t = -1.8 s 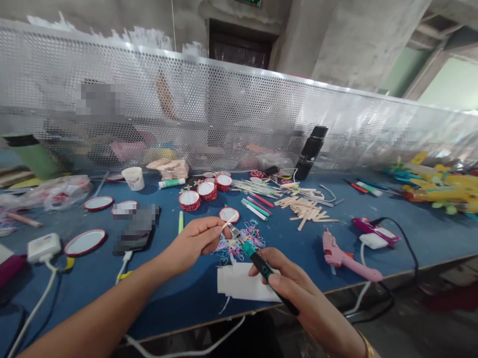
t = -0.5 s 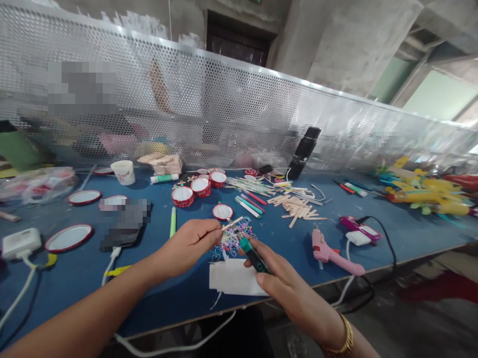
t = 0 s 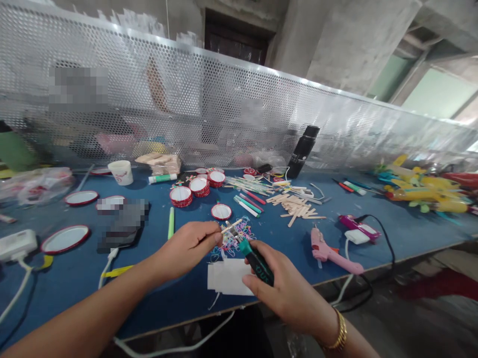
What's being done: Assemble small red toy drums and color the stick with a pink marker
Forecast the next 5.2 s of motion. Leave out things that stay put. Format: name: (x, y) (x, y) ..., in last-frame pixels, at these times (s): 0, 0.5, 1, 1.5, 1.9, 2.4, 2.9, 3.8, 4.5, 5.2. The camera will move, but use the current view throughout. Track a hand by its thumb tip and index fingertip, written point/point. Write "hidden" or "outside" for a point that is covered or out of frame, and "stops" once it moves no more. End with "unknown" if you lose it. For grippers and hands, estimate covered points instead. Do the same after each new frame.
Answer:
small wooden stick: (232, 226) (229, 225) (228, 226) (227, 220) (227, 221) (229, 228) (223, 230) (216, 224) (225, 220) (225, 231)
green-handled cutting pliers: (255, 261) (251, 259) (251, 259) (258, 262) (281, 241) (290, 243) stops
left hand: (223, 234)/(211, 249) (221, 232)/(210, 249) (220, 232)/(209, 250) (219, 228)/(210, 246) (220, 228)/(218, 240) (221, 232)/(222, 238) (219, 232)/(217, 237) (211, 226)/(213, 232) (211, 214)/(214, 211) (224, 235)/(224, 230)
right hand: (244, 275)/(245, 242) (248, 272)/(242, 239) (250, 271)/(241, 242) (261, 281)/(247, 238) (278, 246)/(282, 228) (241, 234)/(242, 219) (230, 230)/(229, 236) (221, 226)/(222, 234) (231, 221)/(232, 230) (228, 226)/(228, 232)

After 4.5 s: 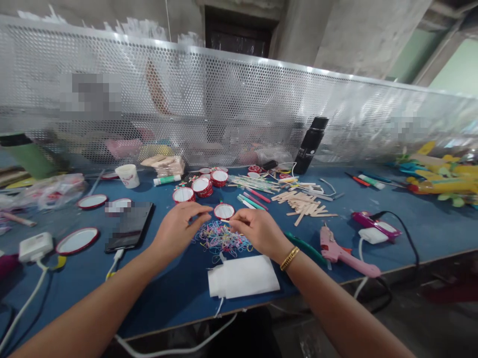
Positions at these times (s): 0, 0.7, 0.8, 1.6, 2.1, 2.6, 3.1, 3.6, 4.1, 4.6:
small wooden stick: (225, 221) (224, 232) (222, 235) (221, 228) (217, 230) (212, 234) (213, 241) stops
pink hot glue gun: (338, 254) (338, 254) (338, 254) (333, 244) (336, 240) (286, 288) (266, 292) (262, 287) (265, 284) (264, 283)
left hand: (210, 215)/(214, 211) (222, 236)/(223, 231) (223, 242)/(226, 228) (221, 235)/(224, 223) (217, 239)/(220, 224) (209, 241)/(218, 230) (208, 249)/(219, 235) stops
right hand: (231, 221)/(232, 231) (225, 228)/(227, 233) (225, 230)/(226, 237) (344, 246)/(333, 232) (352, 250)/(344, 237) (294, 319)/(258, 302) (283, 306)/(247, 309) (279, 296)/(250, 305) (281, 291)/(254, 302) (280, 291)/(252, 302)

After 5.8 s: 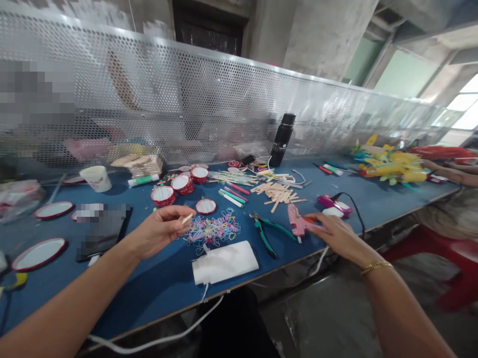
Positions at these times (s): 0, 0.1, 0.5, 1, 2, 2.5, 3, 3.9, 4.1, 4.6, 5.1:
red-rimmed white toy drum head: (205, 206) (205, 206) (205, 206) (201, 207) (217, 217) (206, 248) (204, 249) stops
right hand: (309, 225)/(306, 218) (308, 224)/(305, 219) (266, 214)/(267, 205) (193, 212)/(209, 200) (219, 226)/(223, 203) (206, 263)/(215, 231) (203, 264)/(212, 232) (203, 263)/(212, 233) (202, 264)/(211, 233) stops

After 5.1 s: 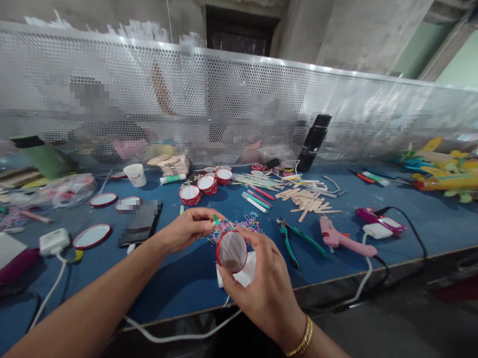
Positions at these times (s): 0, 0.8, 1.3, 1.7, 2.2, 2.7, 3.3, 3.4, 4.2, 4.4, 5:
small wooden stick: (216, 223) (215, 219) (225, 199) (222, 192) (218, 189) hidden hidden hidden hidden hidden hidden
red-rimmed white toy drum head: (232, 252) (233, 248) (238, 223) (230, 215) (224, 212) (219, 203) (188, 184) (187, 184) (189, 188) stops
left hand: (214, 227)/(220, 219) (212, 227)/(225, 212) (225, 228)/(223, 234) (221, 214)/(214, 226) (217, 208)/(205, 221) (216, 209)/(207, 218) (184, 189)/(177, 198) (182, 189)/(175, 197) (180, 189)/(177, 186) (184, 183)/(174, 193) (252, 228)/(247, 224)
right hand: (226, 266)/(240, 234) (227, 263)/(241, 231) (230, 231)/(245, 205) (228, 229)/(242, 200) (219, 225)/(226, 200) (215, 217)/(222, 193) (238, 193)/(245, 177) (239, 193)/(245, 177) (239, 194)/(244, 178) (239, 195)/(243, 179) (240, 196)/(243, 183)

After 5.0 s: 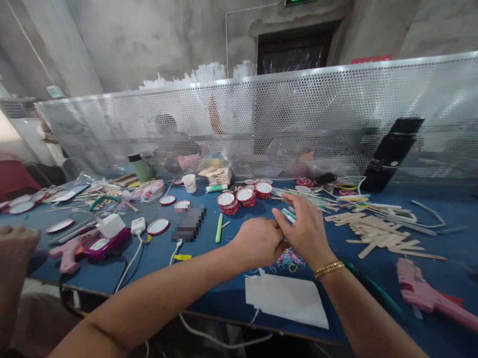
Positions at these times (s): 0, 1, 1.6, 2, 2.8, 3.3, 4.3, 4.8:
pile of colorful rubber bands: (288, 260) (288, 260) (288, 260) (275, 255) (271, 244) (279, 244) (270, 239) (268, 238)
left hand: (288, 246)/(283, 241) (241, 234)/(243, 235) (236, 238)/(244, 238) (248, 256)/(251, 223) (263, 253)/(263, 225) (276, 264)/(269, 246) (251, 242)/(259, 227) (248, 227)/(254, 222)
right hand: (277, 210)/(282, 197) (282, 206)/(284, 198) (288, 234)/(288, 228) (292, 266)/(289, 231) (278, 248)/(282, 240) (290, 256)/(289, 256) (289, 232)/(283, 229) (321, 232)/(313, 225)

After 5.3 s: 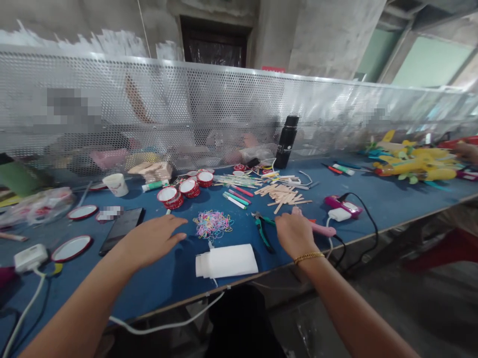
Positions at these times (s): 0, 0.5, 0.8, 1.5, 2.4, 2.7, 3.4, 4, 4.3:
red-rimmed white toy drum head: hidden hidden hidden hidden hidden hidden hidden (220, 156) (187, 202)
left hand: (183, 232)/(187, 223) (186, 225)/(188, 216) (187, 221)/(188, 212) (197, 219)/(201, 219) (197, 224)/(194, 230) (199, 227)/(196, 235) (205, 228)/(200, 236) (198, 209)/(201, 208) (196, 204)/(197, 203)
right hand: (283, 223)/(280, 226) (257, 235)/(273, 219) (266, 226)/(276, 223) (252, 197)/(256, 194) (229, 183)/(231, 178) (228, 186)/(227, 187) (239, 173)/(242, 170) (222, 161)/(224, 162) (193, 217)/(195, 218)

